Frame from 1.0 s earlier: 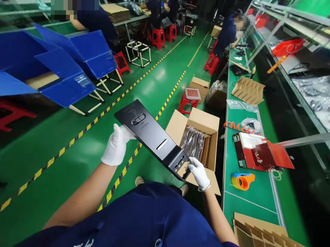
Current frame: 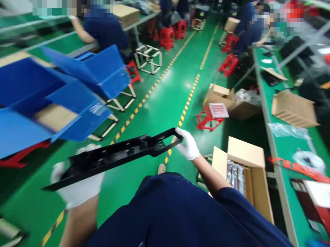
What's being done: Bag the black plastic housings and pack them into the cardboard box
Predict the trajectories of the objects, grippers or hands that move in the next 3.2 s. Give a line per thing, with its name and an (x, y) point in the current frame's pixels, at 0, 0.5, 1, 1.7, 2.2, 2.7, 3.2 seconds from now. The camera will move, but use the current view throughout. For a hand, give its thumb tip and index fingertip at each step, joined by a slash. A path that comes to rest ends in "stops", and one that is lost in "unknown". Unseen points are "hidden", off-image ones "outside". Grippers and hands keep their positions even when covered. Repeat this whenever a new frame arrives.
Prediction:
black plastic housing: (121, 154) (179, 99) (241, 93) (303, 103) outside outside outside
right hand: (172, 142)/(173, 133) (213, 97)/(212, 91) (264, 93)/(271, 92) (279, 112)/(279, 118) (306, 121)/(302, 125) (326, 122)/(319, 124) outside

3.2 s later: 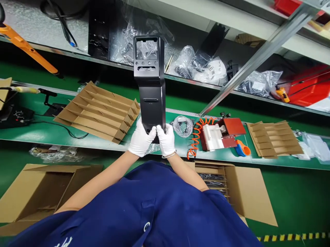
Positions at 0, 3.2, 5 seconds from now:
black plastic housing: (151, 93) hidden (145, 125)
right hand: (157, 125)/(161, 125) (147, 130)/(149, 115) (210, 127)/(204, 123)

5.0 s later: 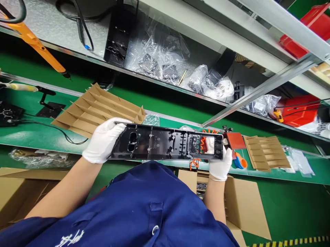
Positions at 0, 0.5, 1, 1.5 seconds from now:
black plastic housing: (166, 143) (157, 146) (147, 147) (152, 154)
left hand: (128, 124)/(128, 125) (117, 123)/(118, 124) unknown
right hand: (226, 147)/(217, 141) (219, 150)/(215, 143) (217, 158)/(213, 148) (216, 169)/(208, 163)

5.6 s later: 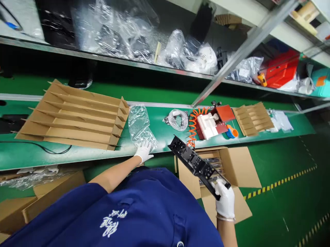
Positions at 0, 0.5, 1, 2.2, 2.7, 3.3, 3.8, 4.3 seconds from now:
black plastic housing: (199, 167) (185, 158) (186, 159) (189, 165) (187, 165) (185, 165) (183, 163) (183, 158)
clear plastic bag: (141, 128) (142, 127) (142, 125) (146, 127) (146, 127) (146, 128) (149, 130) (157, 128)
right hand: (219, 183)/(219, 186) (187, 165)/(185, 159) (203, 168)/(205, 168) (207, 180)/(208, 181) (204, 177)/(205, 178) (203, 176)/(204, 178) stops

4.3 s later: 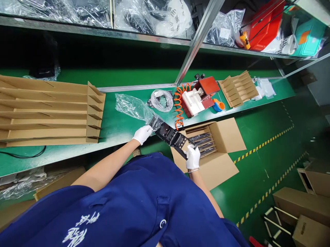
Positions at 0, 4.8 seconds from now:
black plastic housing: (169, 134) (203, 129)
clear plastic bag: (138, 111) (203, 129)
left hand: (154, 129)/(151, 131) (142, 120)/(138, 119)
right hand: (189, 145)/(191, 146) (213, 123)/(205, 123)

